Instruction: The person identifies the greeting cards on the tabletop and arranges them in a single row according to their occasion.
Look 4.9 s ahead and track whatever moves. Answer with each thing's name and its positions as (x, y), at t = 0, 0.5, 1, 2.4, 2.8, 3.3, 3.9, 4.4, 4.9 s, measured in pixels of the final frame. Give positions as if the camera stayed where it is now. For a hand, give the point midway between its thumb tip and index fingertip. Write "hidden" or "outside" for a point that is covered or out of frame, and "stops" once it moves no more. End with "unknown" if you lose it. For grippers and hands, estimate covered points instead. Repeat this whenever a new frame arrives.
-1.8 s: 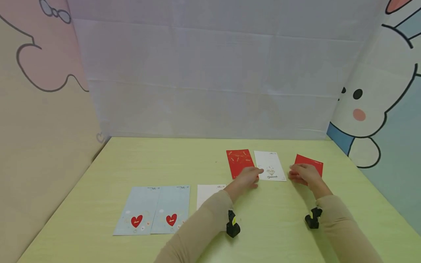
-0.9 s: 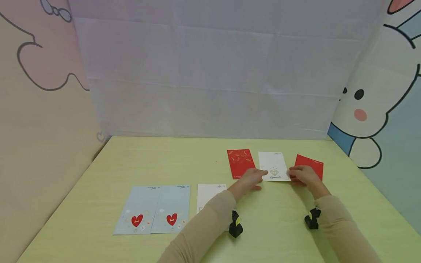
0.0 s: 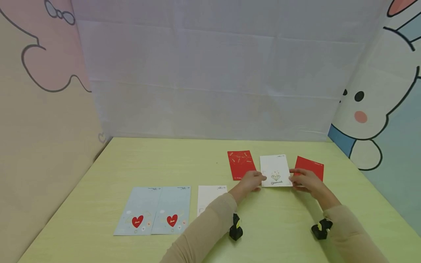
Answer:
white diamond greeting card: (276, 170) (273, 171) (269, 171) (252, 186) (248, 194) (248, 200) (246, 207) stops
left hand: (264, 177) (260, 177) (253, 172) (235, 181) (231, 187) (231, 195) (230, 201) stops
right hand: (288, 175) (286, 175) (283, 175) (265, 180) (260, 186) (258, 193) (256, 199) stops

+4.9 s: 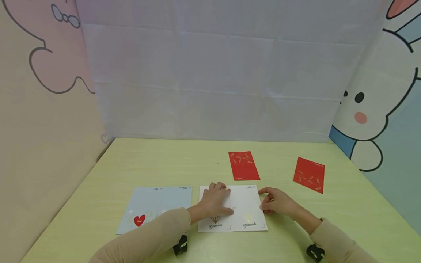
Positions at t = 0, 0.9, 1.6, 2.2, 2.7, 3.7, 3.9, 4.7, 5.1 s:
red patterned greeting card: (243, 165) (243, 165) (243, 165) (243, 165) (243, 165) (248, 164) (248, 163) (257, 168) (268, 173)
left hand: (231, 201) (232, 193) (231, 165) (231, 163) (234, 164) (238, 169) (239, 169) (247, 169) (256, 173)
right hand: (257, 201) (260, 194) (265, 166) (262, 165) (260, 166) (260, 167) (260, 167) (267, 168) (278, 172)

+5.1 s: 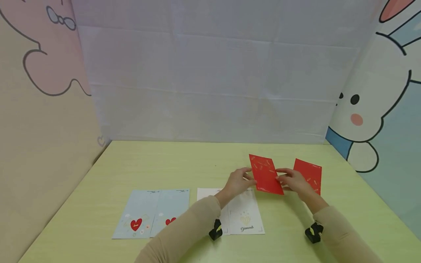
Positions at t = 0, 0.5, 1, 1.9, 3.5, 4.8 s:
red patterned greeting card: (266, 175) (276, 181) (282, 192) (284, 210) stops
left hand: (254, 175) (263, 184) (268, 202) (268, 219) (277, 192) (284, 175)
right hand: (275, 174) (286, 180) (293, 190) (295, 205) unknown

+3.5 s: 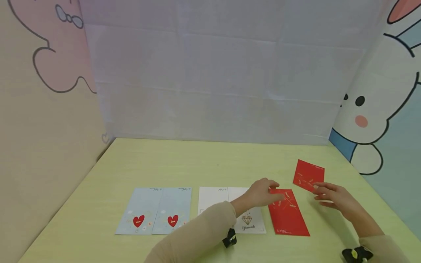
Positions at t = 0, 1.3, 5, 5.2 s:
left hand: (281, 192) (288, 175) (307, 185) (305, 185)

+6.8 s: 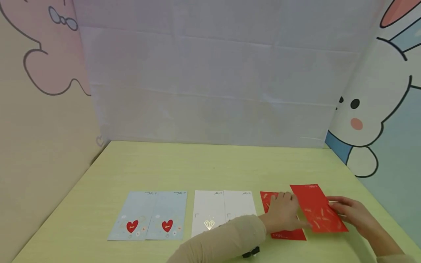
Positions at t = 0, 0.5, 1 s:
left hand: (303, 216) (301, 222) (300, 226)

